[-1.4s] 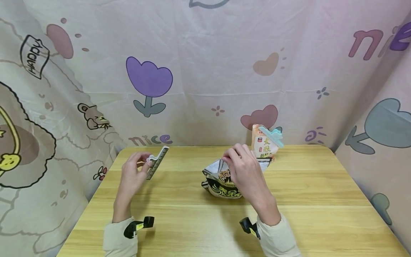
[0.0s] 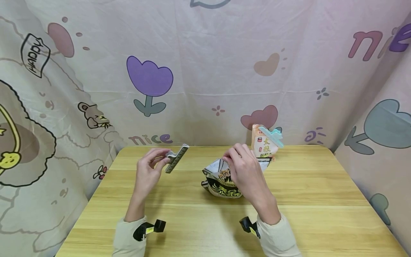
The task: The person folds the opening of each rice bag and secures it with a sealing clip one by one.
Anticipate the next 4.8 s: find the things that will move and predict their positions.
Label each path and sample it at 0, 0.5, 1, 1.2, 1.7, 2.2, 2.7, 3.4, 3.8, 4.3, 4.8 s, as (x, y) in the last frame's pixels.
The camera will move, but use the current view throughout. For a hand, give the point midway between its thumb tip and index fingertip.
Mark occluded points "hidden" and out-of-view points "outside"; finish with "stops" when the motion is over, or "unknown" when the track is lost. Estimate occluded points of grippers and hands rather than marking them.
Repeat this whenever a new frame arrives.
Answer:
white and dark sealing clip: (177, 158) (183, 160) (186, 159) (189, 158) (195, 158) (199, 161) (203, 162) (207, 164) (208, 165) (210, 165) (213, 166)
left hand: (165, 156) (172, 158) (175, 157) (179, 154) (186, 154) (189, 157) (192, 158) (196, 160) (199, 161) (200, 161) (204, 161)

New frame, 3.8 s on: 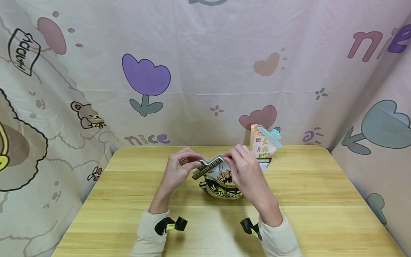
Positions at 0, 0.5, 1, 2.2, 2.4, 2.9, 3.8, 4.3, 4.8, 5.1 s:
white and dark sealing clip: (207, 166) (209, 167) (212, 167) (216, 167) (217, 166) (217, 165) (219, 162) (223, 160) (225, 161) (229, 159)
left hand: (198, 162) (199, 162) (203, 163) (207, 163) (207, 162) (207, 162) (215, 162) (226, 161) (232, 162) (235, 162)
right hand: (221, 160) (227, 160) (228, 161) (232, 160) (233, 160) (233, 159) (244, 160) (250, 160) stops

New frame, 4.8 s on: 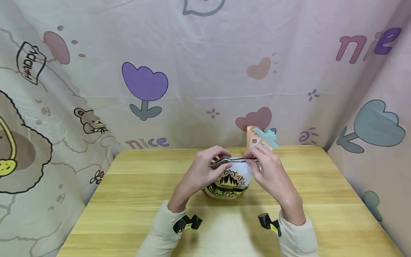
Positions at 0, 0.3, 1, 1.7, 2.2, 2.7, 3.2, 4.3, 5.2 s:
white, black and yellow rice bag: (228, 180) (228, 180) (229, 179) (228, 177) (227, 170) (226, 166) (224, 162) (225, 144) (225, 146)
left hand: (227, 162) (230, 162) (234, 161) (227, 155) (225, 144) (221, 137) (220, 132) (222, 118) (224, 124)
right hand: (243, 161) (244, 161) (246, 159) (244, 154) (240, 144) (237, 136) (235, 130) (234, 116) (237, 122)

